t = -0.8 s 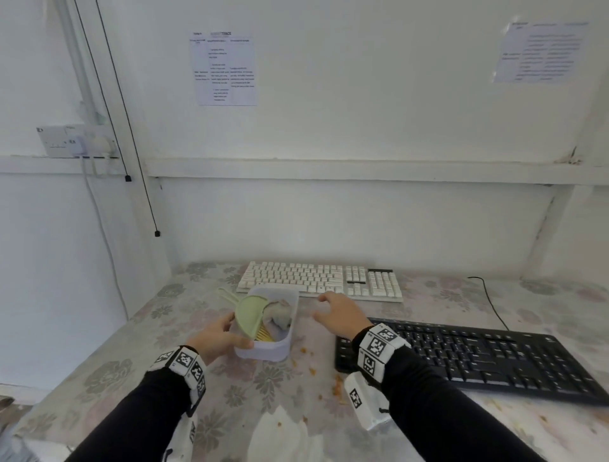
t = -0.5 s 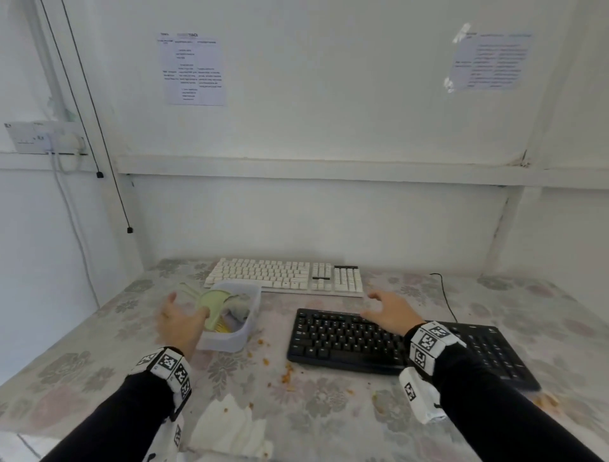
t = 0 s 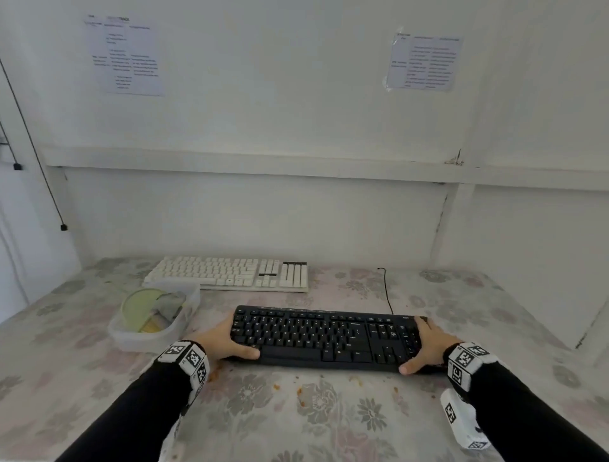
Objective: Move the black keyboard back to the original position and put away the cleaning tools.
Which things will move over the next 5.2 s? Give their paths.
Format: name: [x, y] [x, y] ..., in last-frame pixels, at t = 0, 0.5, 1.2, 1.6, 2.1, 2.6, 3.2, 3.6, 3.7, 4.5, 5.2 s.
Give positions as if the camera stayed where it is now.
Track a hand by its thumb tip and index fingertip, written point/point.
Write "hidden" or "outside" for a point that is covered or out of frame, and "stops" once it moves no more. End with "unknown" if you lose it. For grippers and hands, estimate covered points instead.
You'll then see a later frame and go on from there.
black keyboard: [329, 338] [330, 340] [373, 302] [389, 297] [377, 301] [375, 301] [382, 298] [407, 289] stops
clear plastic tub with cleaning tools: [155, 315] [155, 315] [155, 315] [155, 315] [155, 315] [155, 315] [155, 315] [155, 315] [155, 315] [155, 315] [171, 314]
left hand: [266, 357]/[252, 315] [250, 369]/[247, 314] [314, 314]/[289, 273] [346, 297]/[318, 265] [344, 296]/[316, 266] [341, 298]/[318, 267] [334, 277]/[322, 265] [294, 276]/[286, 270] [281, 275]/[275, 271] [188, 306]/[175, 283] [130, 345]/[135, 304]

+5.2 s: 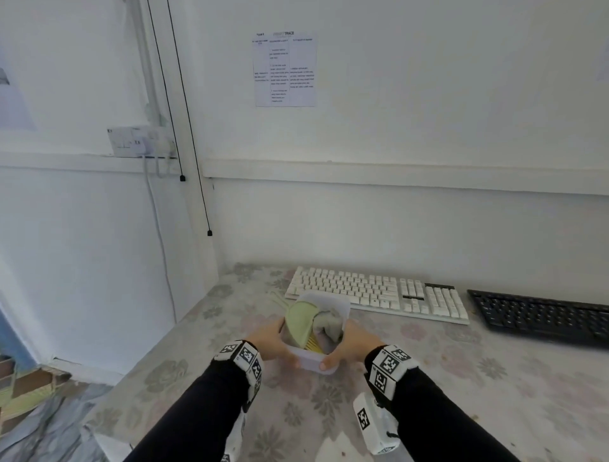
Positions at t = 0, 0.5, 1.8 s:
clear plastic tub with cleaning tools: [315, 331] [268, 299] [263, 284]
left hand: [305, 367]/[294, 319] [245, 324]/[244, 294] [245, 301]/[238, 293]
right hand: [322, 371]/[333, 341] [261, 323]/[280, 301] [262, 298]/[277, 282]

